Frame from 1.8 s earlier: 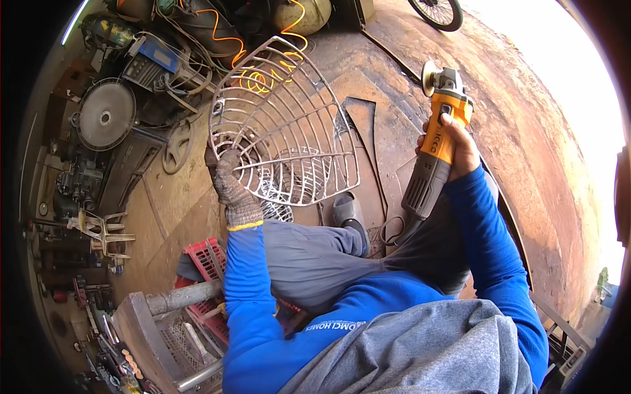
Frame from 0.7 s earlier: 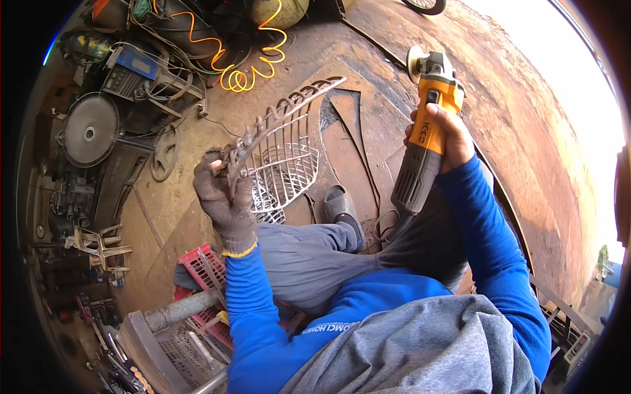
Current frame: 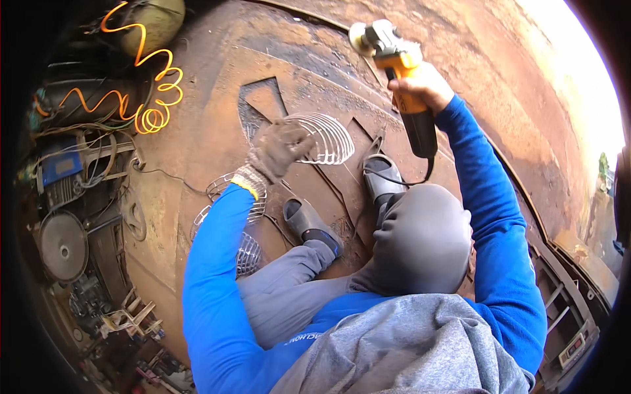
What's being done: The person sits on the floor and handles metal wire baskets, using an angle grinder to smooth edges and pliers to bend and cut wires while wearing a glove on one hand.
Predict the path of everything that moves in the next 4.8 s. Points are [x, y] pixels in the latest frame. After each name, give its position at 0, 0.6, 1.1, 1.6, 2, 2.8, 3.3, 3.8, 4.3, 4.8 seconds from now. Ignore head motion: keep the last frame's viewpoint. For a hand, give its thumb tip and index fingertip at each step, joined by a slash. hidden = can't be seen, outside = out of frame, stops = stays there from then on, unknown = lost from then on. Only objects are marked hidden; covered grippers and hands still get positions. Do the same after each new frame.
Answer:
curved metal wire basket: [317, 138] [285, 153] [286, 153] [287, 153] [287, 152] [287, 154] [286, 158] [261, 144] stops
yellow angle grinder: [404, 84] [364, 150] [357, 150] [357, 149] [357, 148] [371, 146] [373, 145] [372, 139] [380, 145] [380, 143]
left hand: [301, 151]/[313, 140] [252, 147]/[250, 150] [252, 148]/[253, 152] [253, 144]/[255, 148] [257, 143]/[256, 147] [252, 149]/[252, 153] [248, 159]/[255, 164] [235, 126]/[221, 134] [236, 128]/[225, 132] [228, 139]/[227, 140]
right hand: [393, 85]/[391, 77] [366, 169]/[371, 153] [362, 168]/[365, 150] [364, 165]/[366, 148] [364, 164]/[365, 147] [372, 164]/[376, 151] [371, 165]/[374, 149] [369, 159]/[369, 145] [377, 160]/[374, 148] [378, 159]/[372, 149]

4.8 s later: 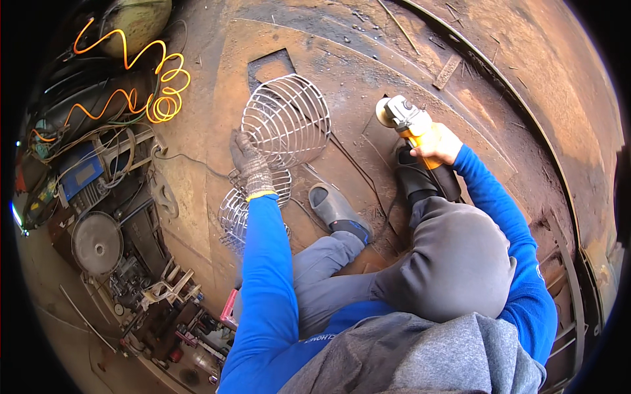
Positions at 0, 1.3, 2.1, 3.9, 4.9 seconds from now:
curved metal wire basket: [286, 120] [268, 141] stops
yellow angle grinder: [418, 138] [388, 106] [355, 114] [350, 119] [350, 119]
left hand: [240, 133]/[241, 130] [408, 139]/[404, 120] [364, 135]/[339, 119] [377, 233]/[372, 225] [392, 234]/[392, 235]
right hand: [415, 155]/[410, 138] [389, 90]/[378, 85] [417, 122]/[436, 127] unknown

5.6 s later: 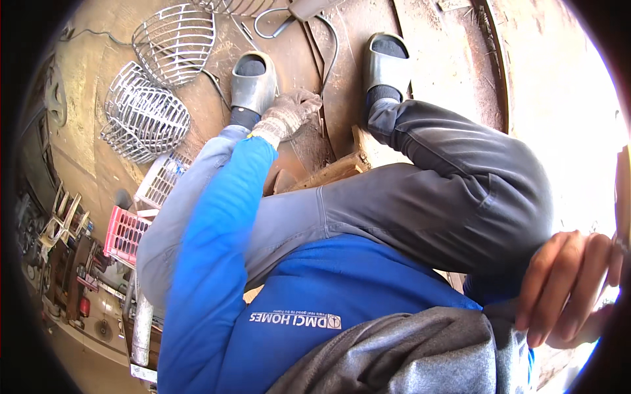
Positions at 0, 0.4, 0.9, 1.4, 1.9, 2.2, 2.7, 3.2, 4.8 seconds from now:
curved metal wire basket: [235, 5] [235, 5] [235, 5] [235, 5] [235, 5] [235, 5] [235, 5] outside hidden
left hand: [316, 106]/[316, 103] [314, 92]/[314, 91] [336, 117]/[328, 111] [349, 109]/[342, 109] [335, 80]/[328, 76] [227, 2]/[232, 13] outside outside outside

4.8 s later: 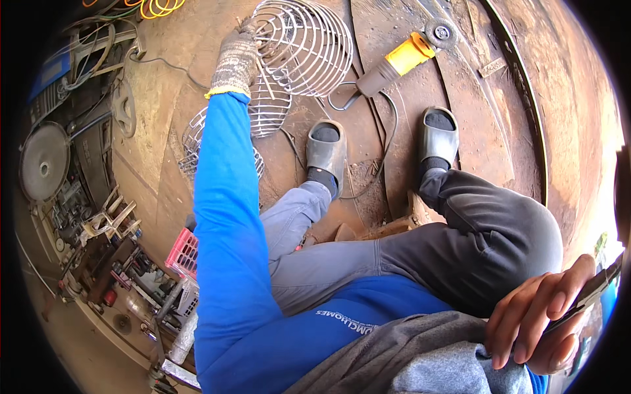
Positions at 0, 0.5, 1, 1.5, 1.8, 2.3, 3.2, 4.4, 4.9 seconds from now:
curved metal wire basket: [302, 47] [295, 52] [294, 49] [296, 46] [309, 49] [307, 64] [461, 161] [452, 165] [435, 139]
dark metal pliers: [590, 293] [593, 283] [595, 264] [599, 257] [602, 270] [578, 311] [544, 339] [527, 274] [503, 290]
left hand: [255, 21]/[252, 29] [230, 58]/[235, 62] [228, 60]/[242, 66] [231, 60]/[234, 69] [239, 67]/[245, 77] [261, 39]/[253, 36] [432, 179]/[434, 176] [426, 76]/[427, 75] [421, 80]/[419, 79]
right hand: [572, 335]/[567, 290] [562, 354]/[564, 294] [565, 338]/[561, 274] [574, 335]/[564, 272] [576, 339]/[565, 283] [589, 317]/[571, 261] [565, 339]/[563, 317] [532, 264]/[528, 255] [510, 287]/[509, 277]

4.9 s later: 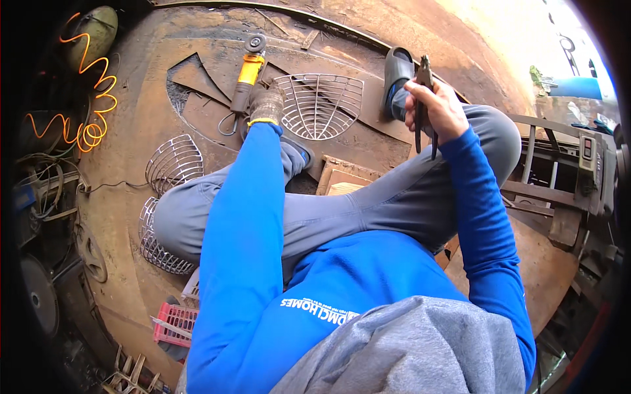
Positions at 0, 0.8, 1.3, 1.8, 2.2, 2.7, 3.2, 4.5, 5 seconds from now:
curved metal wire basket: [317, 105] [327, 107] [329, 107] [328, 107] [329, 107] [329, 106] [324, 108] [334, 107] [324, 108]
dark metal pliers: [424, 98] [384, 104] [383, 106] [380, 106] [379, 107] [350, 96] [311, 75] [332, 76] [326, 72]
left hand: [285, 81]/[286, 84] [292, 74]/[289, 73] [293, 74]/[293, 73] [294, 75]/[295, 71] [296, 77]/[299, 72] [304, 78]/[305, 73] stops
right hand: [417, 86]/[416, 90] [381, 115]/[380, 115] [379, 118]/[384, 122] [377, 119]/[381, 122] [376, 119]/[380, 122] [352, 95]/[337, 101] [320, 95]/[328, 79] [323, 83]/[332, 73] [323, 86]/[333, 72]

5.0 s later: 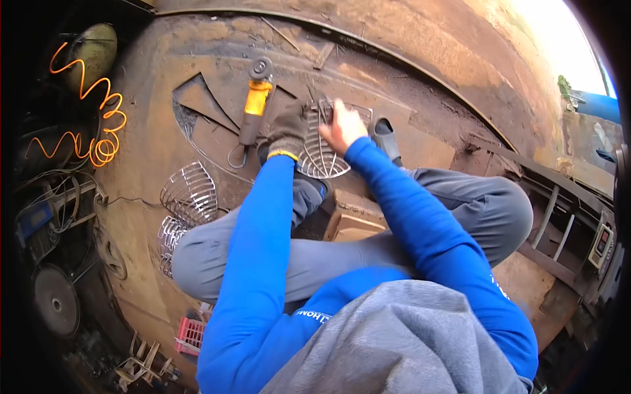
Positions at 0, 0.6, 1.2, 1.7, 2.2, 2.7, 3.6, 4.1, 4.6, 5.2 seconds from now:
dark metal pliers: [323, 108] [346, 62] [340, 64] [328, 71] [385, 54] [384, 68] [377, 68] [375, 68] [374, 67] [336, 71]
left hand: [301, 111]/[303, 103] [287, 108]/[290, 95] [290, 107]/[293, 96] [292, 112]/[295, 99] [297, 97]/[297, 89] [325, 101]/[324, 97] [324, 99]/[325, 94] [324, 99]/[323, 93] [323, 98]/[324, 93] [333, 100]/[332, 96]
right hand: [320, 126]/[332, 107] [336, 89]/[352, 78] [333, 93]/[348, 80] [324, 98]/[338, 84] [365, 68]/[375, 65] [365, 81]/[376, 79] [362, 84]/[372, 81] [361, 85]/[371, 82] [360, 85]/[372, 82] [336, 97]/[348, 81]

